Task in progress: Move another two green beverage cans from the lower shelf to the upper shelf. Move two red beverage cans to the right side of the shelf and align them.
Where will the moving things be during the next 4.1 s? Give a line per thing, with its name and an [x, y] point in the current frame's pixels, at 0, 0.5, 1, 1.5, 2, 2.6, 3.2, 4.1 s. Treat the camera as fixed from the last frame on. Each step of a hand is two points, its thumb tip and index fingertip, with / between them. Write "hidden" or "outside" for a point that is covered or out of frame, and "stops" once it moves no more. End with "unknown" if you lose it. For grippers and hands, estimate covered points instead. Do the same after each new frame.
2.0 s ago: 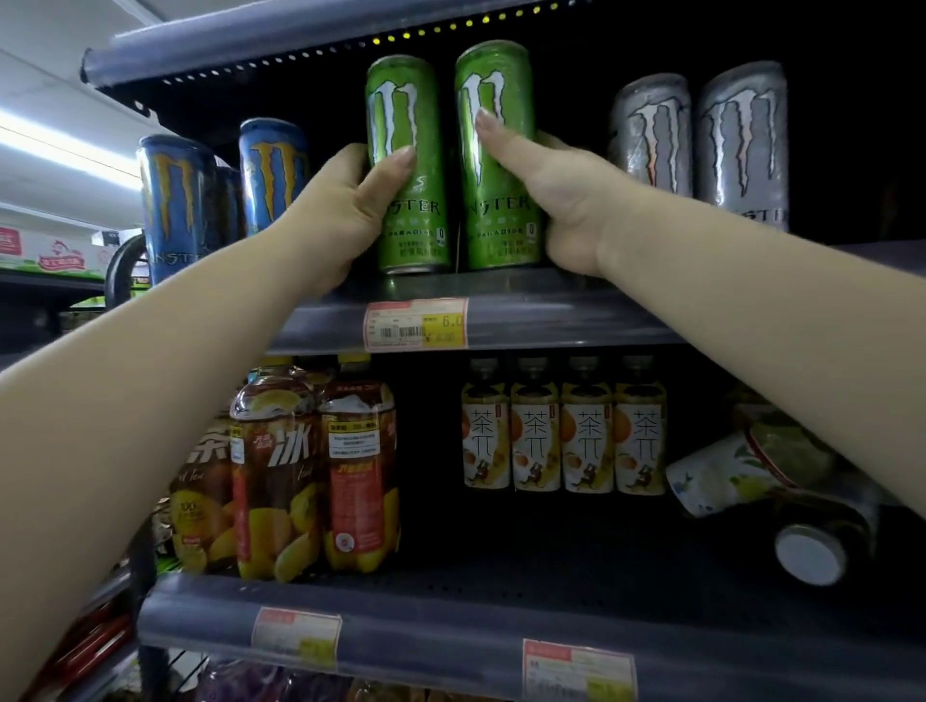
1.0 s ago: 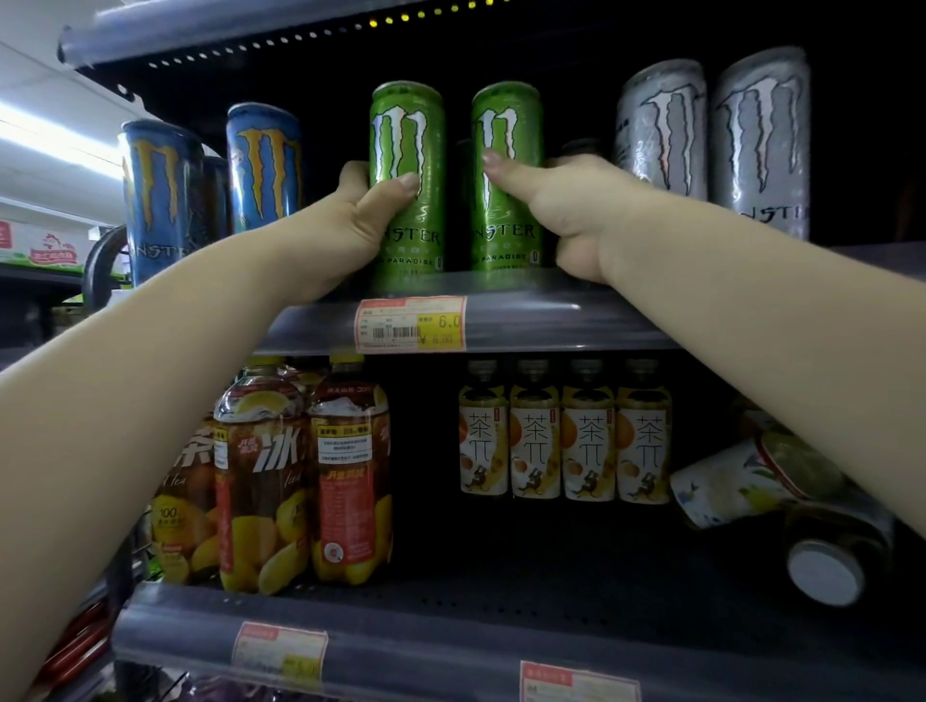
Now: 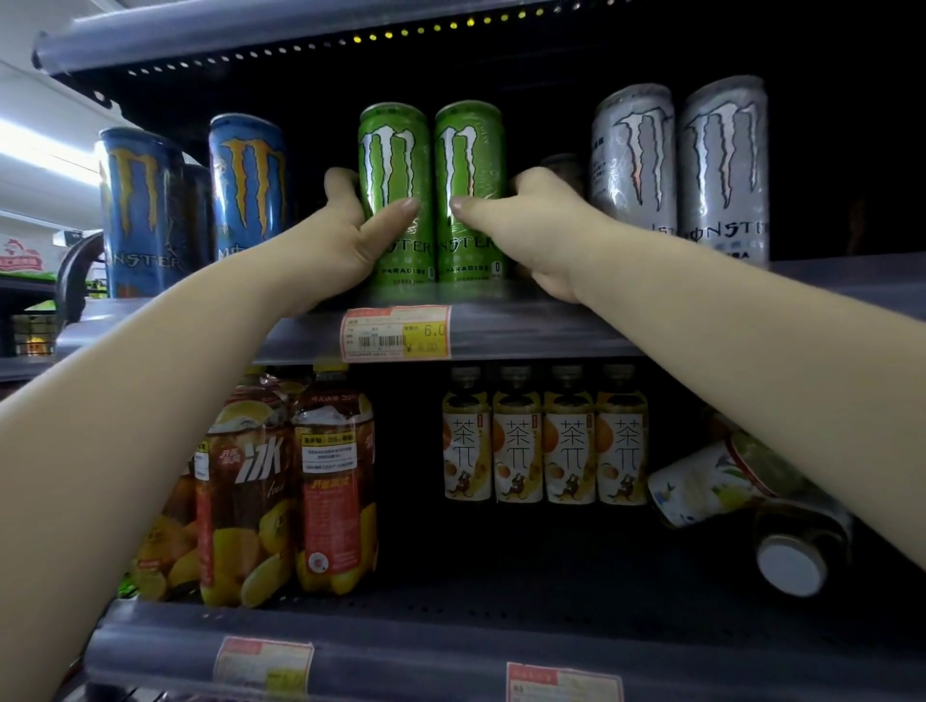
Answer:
silver Monster can: [634, 171] [634, 171] [634, 177] [596, 179] [598, 175] [630, 185] [630, 185] hidden
silver Monster can: [725, 174] [718, 177] [712, 180] [665, 178] [675, 173] [666, 182] stops
left hand: [413, 193]/[361, 175] [454, 143]/[386, 100] [685, 209]/[600, 189] [602, 223]/[555, 134] [569, 227]/[547, 190] outside outside outside
right hand: [442, 197]/[466, 202] [568, 126]/[593, 71] [674, 214]/[710, 203] [652, 212]/[679, 212] [666, 203]/[715, 232] outside outside outside

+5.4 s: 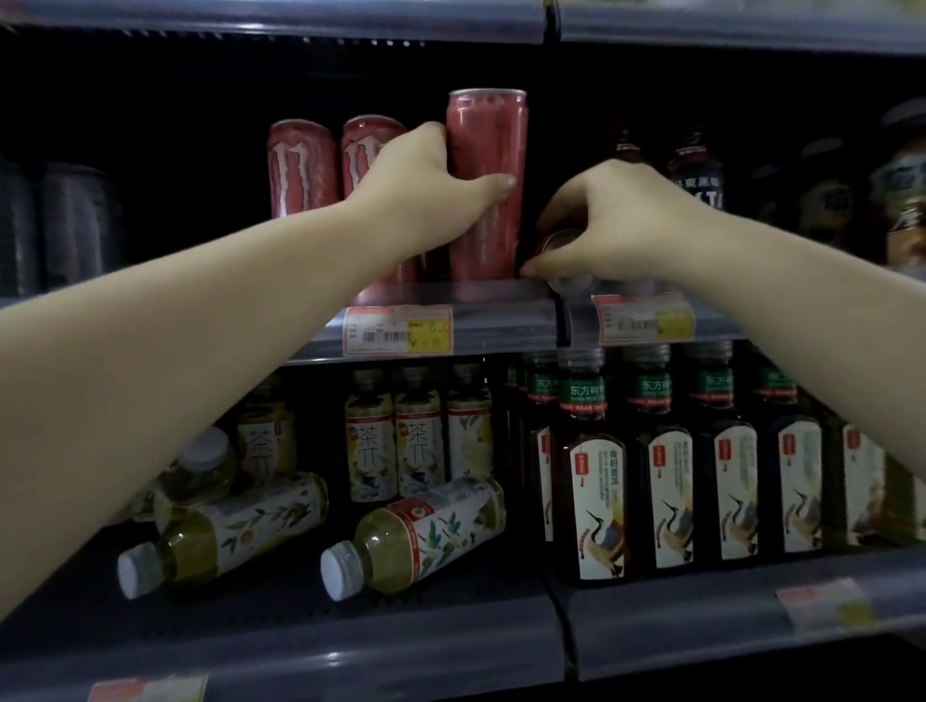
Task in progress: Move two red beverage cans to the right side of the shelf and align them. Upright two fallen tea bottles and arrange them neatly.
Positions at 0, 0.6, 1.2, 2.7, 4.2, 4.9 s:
red Monster can: [486, 185] [470, 194] [468, 201] [448, 208] [443, 228] [443, 228]
red Monster can: [561, 258] [563, 214] [538, 203] [519, 203] [503, 232] [503, 232]
left hand: [513, 160]/[475, 149] [495, 164]/[446, 137] [501, 161]/[471, 81] [421, 134]/[434, 114] [407, 180]/[413, 149] [276, 542]/[280, 509]
right hand: [516, 270]/[531, 239] [541, 174]/[574, 117] [506, 117]/[523, 110] [516, 167]/[549, 102] [517, 202]/[549, 128] [366, 594]/[347, 503]

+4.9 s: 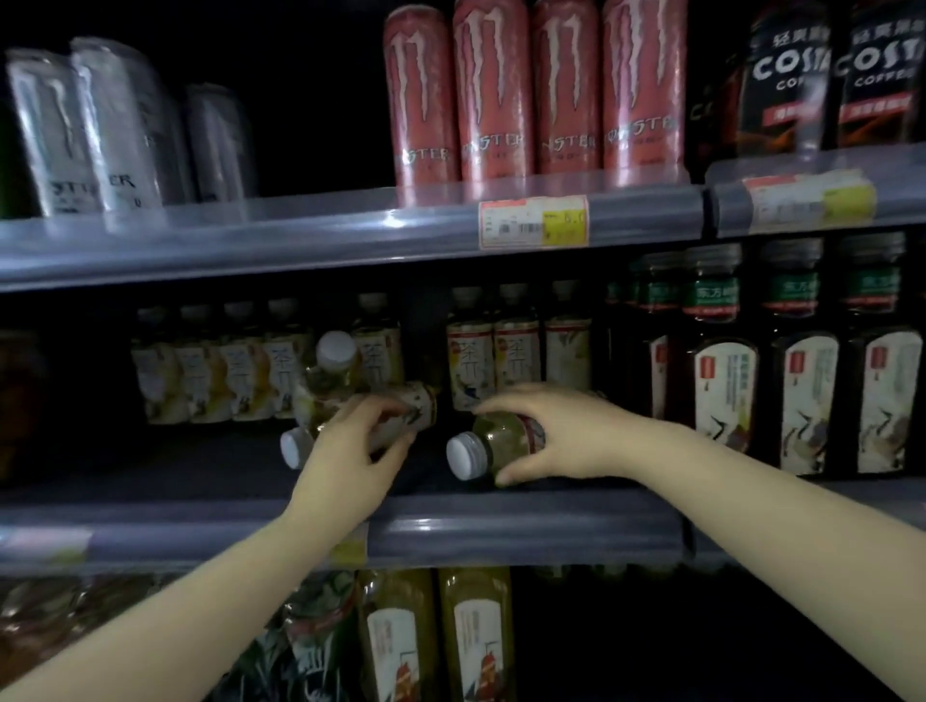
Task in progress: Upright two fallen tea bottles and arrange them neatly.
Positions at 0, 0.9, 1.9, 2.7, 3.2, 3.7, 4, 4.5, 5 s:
tea bottle with lemon label: [328, 379] [328, 379] [328, 379] [328, 379] [328, 379] [328, 379] [328, 379] [328, 379] [328, 432]
tea bottle with orange-fruit label: [379, 420] [375, 422] [364, 423] [465, 384] [479, 381] [500, 373] [517, 369] stops
tea bottle with lemon label: [514, 439] [565, 370] [576, 372] [574, 372] [567, 373] [573, 370] stops
left hand: [408, 431]/[408, 404] [410, 431]/[406, 410] [332, 445]/[310, 414] [474, 298]/[461, 274] [495, 305]/[461, 296] [524, 416]/[486, 363] [542, 414]/[495, 361] [542, 423]/[508, 372] [342, 487]/[354, 399]
right hand: [490, 476]/[465, 402] [556, 314]/[562, 320] [573, 315]/[577, 320] [573, 318]/[575, 316] [574, 313]/[601, 303] [565, 381]/[588, 329] [547, 384]/[599, 337] [560, 385]/[600, 337] [544, 393]/[573, 331]

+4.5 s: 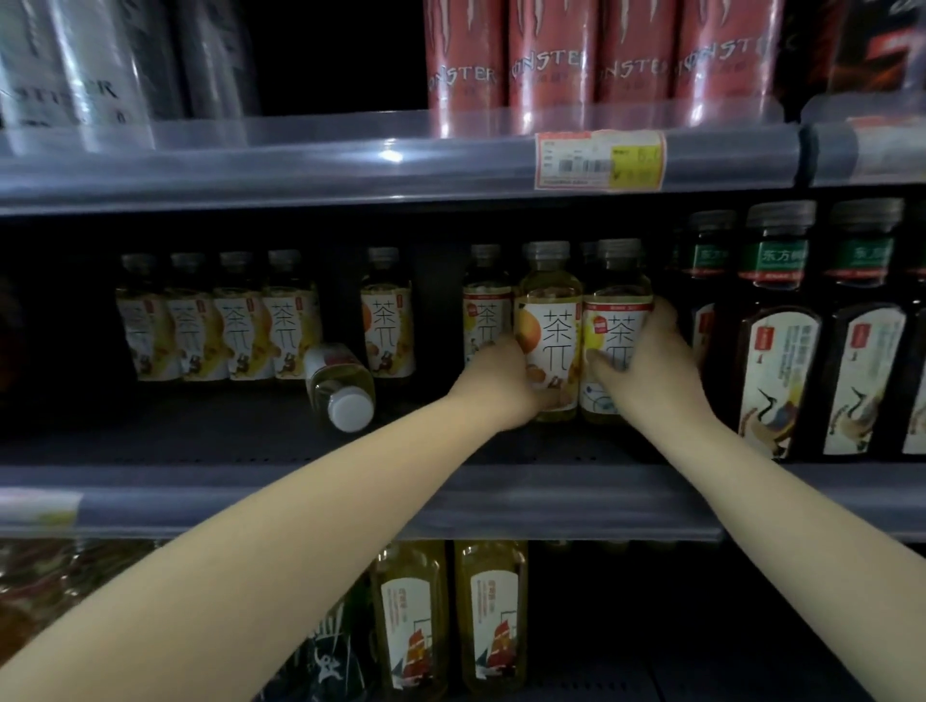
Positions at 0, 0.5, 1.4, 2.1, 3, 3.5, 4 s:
tea bottle with lemon label: [339, 386] [339, 395] [399, 342] [455, 334] [485, 333] stops
left hand: [569, 392]/[531, 337] [356, 453]/[366, 360] [372, 273]/[370, 272] [463, 349]/[451, 318] [489, 349]/[468, 320] [514, 350]/[457, 296] [527, 370]/[460, 298]
right hand: [590, 352]/[634, 302] [579, 360]/[615, 294] [491, 492]/[515, 466] [491, 491]/[515, 465] [494, 489]/[519, 465] [549, 411]/[583, 363] [595, 402]/[646, 354]

